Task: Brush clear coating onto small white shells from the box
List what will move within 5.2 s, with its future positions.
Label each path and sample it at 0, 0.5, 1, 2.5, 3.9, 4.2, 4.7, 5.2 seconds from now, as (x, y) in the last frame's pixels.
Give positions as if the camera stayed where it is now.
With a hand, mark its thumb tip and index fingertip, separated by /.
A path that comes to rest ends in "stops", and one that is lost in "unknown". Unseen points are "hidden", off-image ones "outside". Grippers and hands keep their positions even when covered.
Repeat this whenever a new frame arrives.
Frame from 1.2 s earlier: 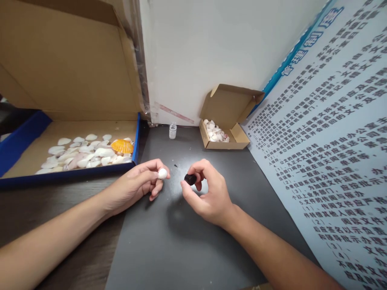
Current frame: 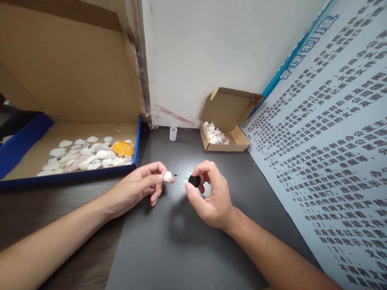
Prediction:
right hand: (188, 186)/(194, 179) (188, 180)/(193, 177) (189, 180)/(193, 173) stops

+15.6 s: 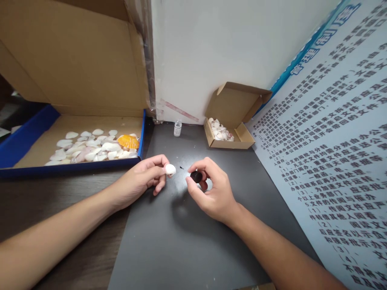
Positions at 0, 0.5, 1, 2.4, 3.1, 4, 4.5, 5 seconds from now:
small white shell: (171, 169) (171, 169) (171, 170) (168, 165) (164, 163) stops
black-capped coating brush: (195, 176) (193, 177) (196, 172) (191, 156) stops
left hand: (171, 168)/(168, 173) (171, 170)/(168, 174) (175, 171)/(169, 175) (172, 162)/(166, 170) (169, 156)/(164, 168) stops
right hand: (189, 181)/(190, 177) (188, 183)/(188, 178) (193, 177)/(194, 174) (188, 158)/(190, 156) (189, 157)/(189, 156) (190, 159)/(190, 157) stops

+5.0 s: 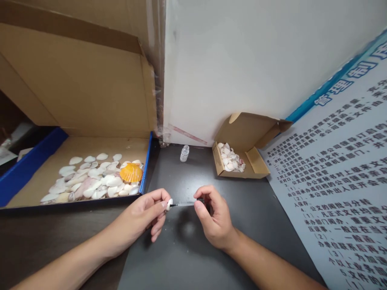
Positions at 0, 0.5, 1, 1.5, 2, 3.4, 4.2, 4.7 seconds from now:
small white shell: (169, 204) (169, 205) (169, 204) (110, 181) (86, 157) hidden hidden hidden
black-capped coating brush: (198, 201) (198, 202) (198, 202) (197, 198) (195, 197) (204, 193) (199, 189) (199, 189)
small white shell: hidden hidden hidden hidden hidden hidden (231, 161) (190, 193)
left hand: (173, 200)/(167, 209) (173, 200)/(167, 210) (172, 201)/(168, 209) (115, 181)/(107, 187) (102, 157)/(94, 159) (227, 163)/(229, 160) (228, 162)/(232, 162) (204, 194)/(191, 196)
right hand: (194, 204)/(195, 201) (193, 204)/(196, 201) (196, 200)/(190, 203) (192, 198)/(193, 199) (191, 198)/(191, 201) (191, 190)/(191, 186) (192, 191)/(191, 187) (197, 189)/(193, 186)

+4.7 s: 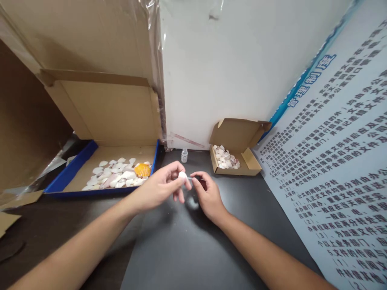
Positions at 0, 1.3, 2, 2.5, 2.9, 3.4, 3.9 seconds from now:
black-capped coating brush: (194, 180) (200, 200) (200, 201) (202, 200) (199, 202) (200, 205) (200, 201)
small white shell: (183, 176) (177, 199) stops
left hand: (192, 175)/(184, 179) (184, 199)/(178, 204) (184, 200)/(179, 204) (184, 201)/(179, 203) (183, 202)/(178, 202) (180, 202)/(176, 201) (181, 205)/(176, 204)
right hand: (192, 179)/(190, 178) (197, 203)/(191, 198) (197, 204)/(196, 199) (197, 204)/(195, 198) (195, 203)/(195, 198) (194, 206)/(197, 202) (195, 203)/(198, 202)

